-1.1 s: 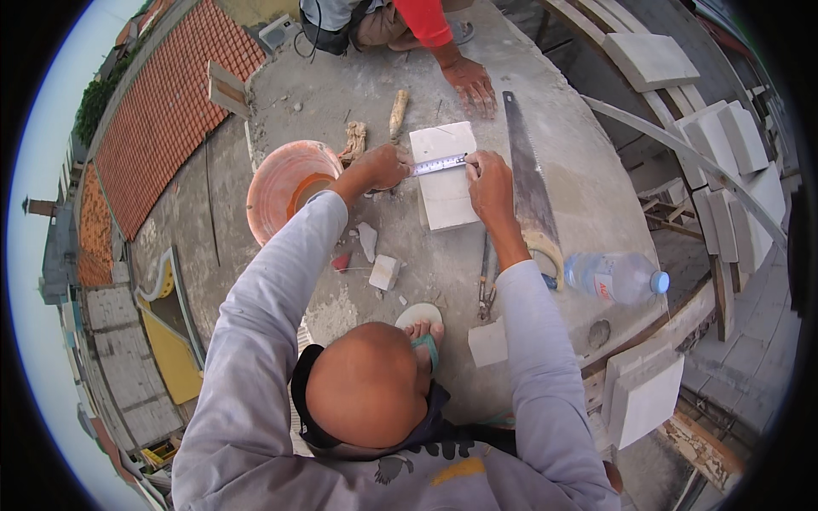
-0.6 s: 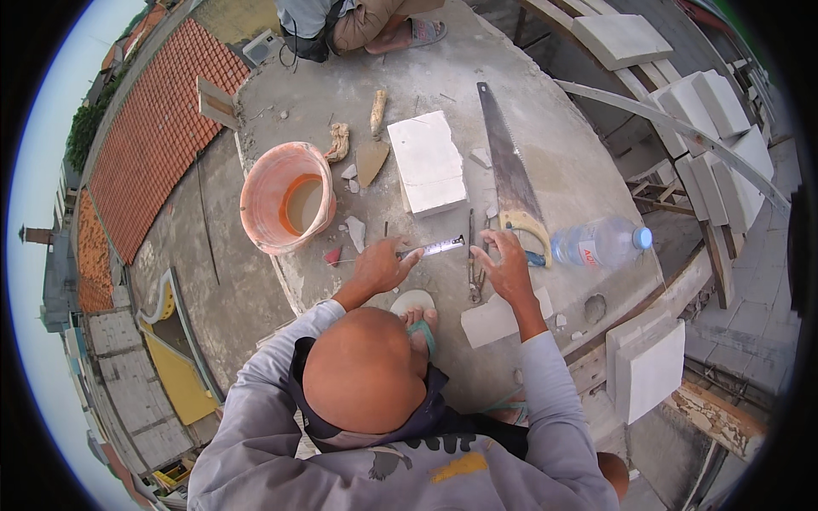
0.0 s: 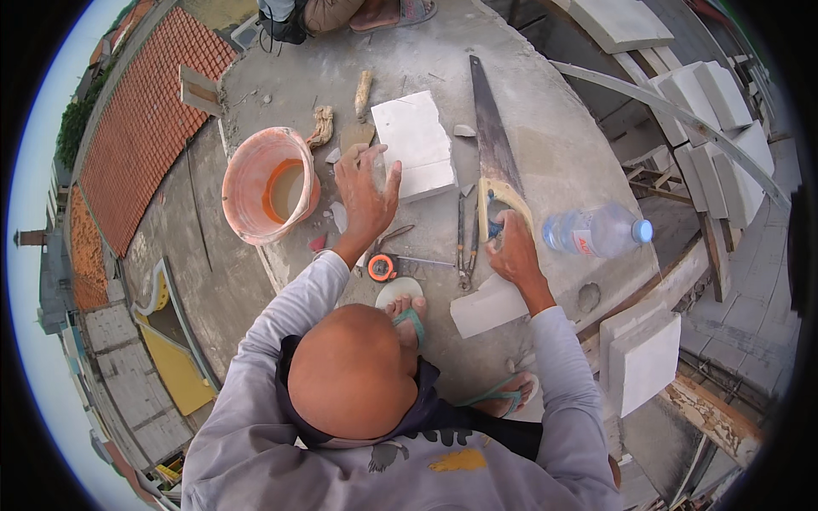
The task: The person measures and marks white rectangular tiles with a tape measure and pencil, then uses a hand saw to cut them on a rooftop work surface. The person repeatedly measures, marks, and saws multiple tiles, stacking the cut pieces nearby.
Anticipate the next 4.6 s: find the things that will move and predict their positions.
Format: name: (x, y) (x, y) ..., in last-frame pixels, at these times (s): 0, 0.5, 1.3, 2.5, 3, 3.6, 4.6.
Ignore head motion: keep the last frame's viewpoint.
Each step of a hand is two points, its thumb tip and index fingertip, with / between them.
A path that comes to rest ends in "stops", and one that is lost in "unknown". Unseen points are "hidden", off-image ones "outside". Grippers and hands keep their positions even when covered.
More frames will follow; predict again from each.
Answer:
hand saw with pale handle: (496, 160) (446, 158) (456, 174) (417, 188) (400, 178) (385, 164) (468, 167)
thick white rectangular block: (413, 146) (415, 156) (413, 153) (414, 142) (439, 139) (439, 139) (414, 145)
thin white offcut slab: (501, 299) (501, 299) (501, 299) (501, 299) (509, 297) (498, 177) hidden
left hand: (399, 169)/(383, 146) (413, 102)/(393, 101) (418, 97)/(393, 100) (378, 99)/(353, 93) (471, 275)/(462, 237) (463, 204)/(452, 184) (409, 137)/(389, 108)
right hand: (492, 239)/(498, 214) (464, 238)/(488, 200) (473, 256)/(494, 215) (412, 267)/(432, 217) (405, 262)/(419, 214) (385, 227)/(400, 182) (514, 211)/(502, 204)

